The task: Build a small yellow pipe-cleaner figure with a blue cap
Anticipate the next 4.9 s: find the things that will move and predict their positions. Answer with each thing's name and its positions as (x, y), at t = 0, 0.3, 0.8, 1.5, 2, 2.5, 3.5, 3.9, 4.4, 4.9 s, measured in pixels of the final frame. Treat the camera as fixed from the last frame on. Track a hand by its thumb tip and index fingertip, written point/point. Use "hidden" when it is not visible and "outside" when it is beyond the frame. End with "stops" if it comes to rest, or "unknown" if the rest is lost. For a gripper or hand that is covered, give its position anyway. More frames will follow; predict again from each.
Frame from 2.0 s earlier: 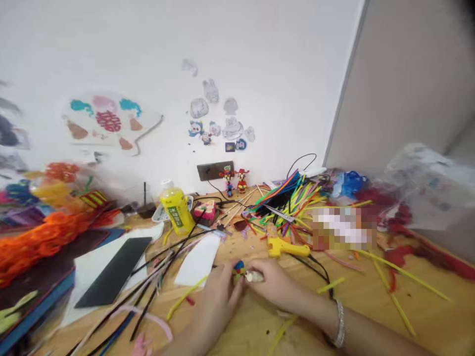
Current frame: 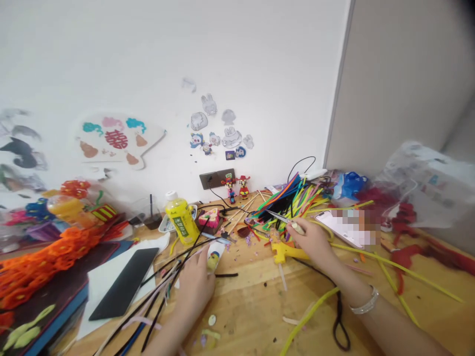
pale lighter: (298, 228) (272, 253) (249, 295) (254, 293) stops
short black pipe cleaner: (226, 275) (226, 275) (226, 275) (226, 275) (226, 275) (226, 275) (237, 268) (243, 279) (256, 267) (259, 266)
bunch of long black and pink pipe cleaners: (171, 273) (171, 271) (159, 271) (160, 278) (166, 272) (163, 272) (166, 279) stops
left hand: (182, 274)/(186, 250) (164, 262)/(175, 256) (151, 263)/(157, 260) (163, 263)/(160, 261) (160, 260)/(159, 263) (157, 254)/(158, 254) (206, 275)/(207, 279) (212, 286)/(216, 284) (226, 276)/(233, 275) (226, 281)/(237, 281)
right hand: (266, 228)/(267, 232) (254, 266)/(243, 259) (238, 304)/(222, 302) (239, 279)/(233, 283) (226, 305)/(219, 310) (235, 288)/(228, 293) (228, 284)/(222, 279) (226, 282)/(227, 292) (236, 279)/(239, 279) (240, 268)/(242, 273)

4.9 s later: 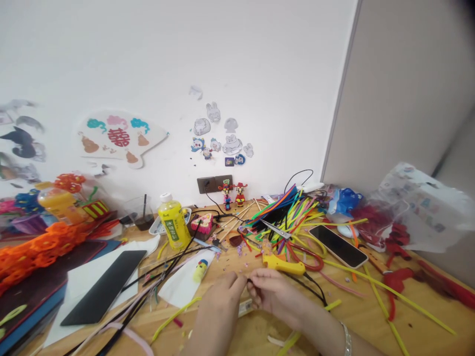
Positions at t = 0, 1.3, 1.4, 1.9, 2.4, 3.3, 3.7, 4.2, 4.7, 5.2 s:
short black pipe cleaner: (249, 281) (240, 287) (240, 287) (241, 286) (242, 289) stops
left hand: (213, 295)/(225, 295) (215, 291)/(214, 300) (215, 290)/(214, 300) (215, 291)/(216, 300) (218, 292)/(219, 303) (220, 293)/(220, 309) (221, 295)/(222, 310) (220, 296)/(221, 311) (220, 296)/(222, 313) (220, 297)/(224, 314)
right hand: (228, 281)/(230, 287) (218, 294)/(220, 295) (218, 295)/(219, 297) (219, 293)/(215, 295) (217, 296)/(219, 303) (218, 293)/(217, 301) (218, 295)/(217, 298) (218, 296)/(218, 297) (218, 293)/(220, 298) (220, 290)/(221, 299)

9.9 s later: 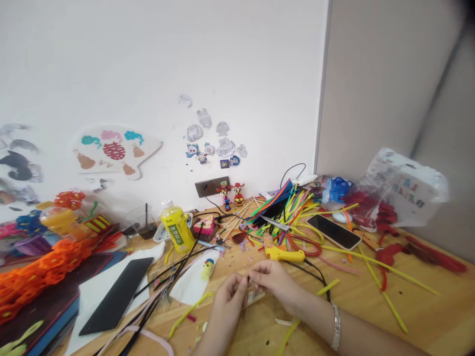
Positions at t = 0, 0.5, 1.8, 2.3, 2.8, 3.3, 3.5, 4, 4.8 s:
left hand: (228, 279)/(225, 297) (227, 281)/(226, 297) (229, 285)/(229, 299) (230, 280)/(227, 295) (227, 285)/(227, 298) (227, 284)/(229, 298) (226, 285)/(230, 299) (224, 285)/(229, 297) (225, 284)/(231, 283)
right hand: (224, 279)/(228, 286) (222, 282)/(223, 285) (228, 279)/(227, 288) (221, 276)/(225, 286) (221, 281)/(222, 287) (223, 282)/(223, 287) (223, 281)/(223, 286) (221, 284)/(224, 283) (230, 262)/(230, 266)

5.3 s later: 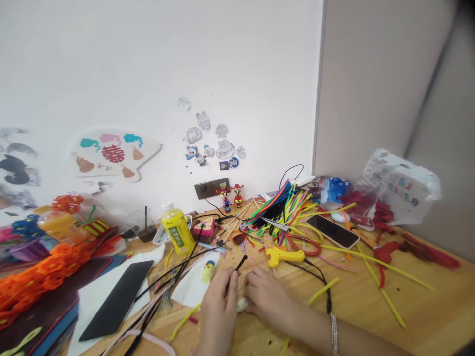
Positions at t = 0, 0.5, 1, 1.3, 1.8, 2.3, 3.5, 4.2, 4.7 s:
pale lighter: (243, 303) (265, 268) (265, 272) stops
short black pipe cleaner: (239, 266) (239, 266) (244, 269) (245, 269) (246, 269) (246, 269) (250, 271) stops
left hand: (214, 277)/(218, 283) (214, 277)/(216, 290) (218, 281)/(220, 295) (218, 281)/(220, 291) (218, 282)/(220, 293) (219, 281)/(220, 292) (222, 285)/(224, 297) stops
right hand: (221, 312)/(223, 305) (237, 259)/(243, 276) (236, 262)/(246, 281) (236, 265)/(245, 283) (236, 267)/(243, 284) (238, 265)/(243, 281) (236, 260)/(241, 282) (237, 260)/(241, 281) (236, 261)/(242, 285)

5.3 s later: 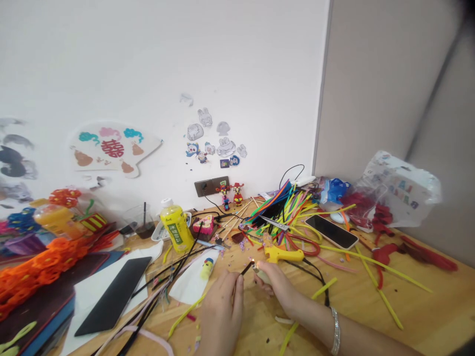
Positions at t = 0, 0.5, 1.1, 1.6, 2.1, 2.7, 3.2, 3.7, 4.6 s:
pale lighter: (261, 274) (262, 272) (263, 273) (244, 288) (246, 291) stops
short black pipe cleaner: (246, 269) (245, 269) (245, 269) (238, 264) (236, 265) (226, 259) (212, 250) (222, 256) hidden
red-handled scissors: (285, 227) (285, 227) (285, 227) (285, 227) (287, 228) (284, 214) (253, 248) (247, 259) (251, 256)
left hand: (219, 282)/(221, 293) (218, 281)/(219, 292) (220, 275)/(219, 296) (216, 274)/(217, 285) (213, 273)/(216, 277) (205, 267)/(207, 269) (192, 261)/(194, 268) (204, 265)/(205, 270) (189, 265)/(187, 262)
right hand: (234, 263)/(238, 286) (234, 257)/(238, 281) (235, 257)/(241, 282) (232, 293)/(217, 290) (267, 238)/(264, 232) (276, 229)/(268, 211) (244, 265)/(234, 248) (235, 286)/(231, 258) (239, 272)/(233, 251)

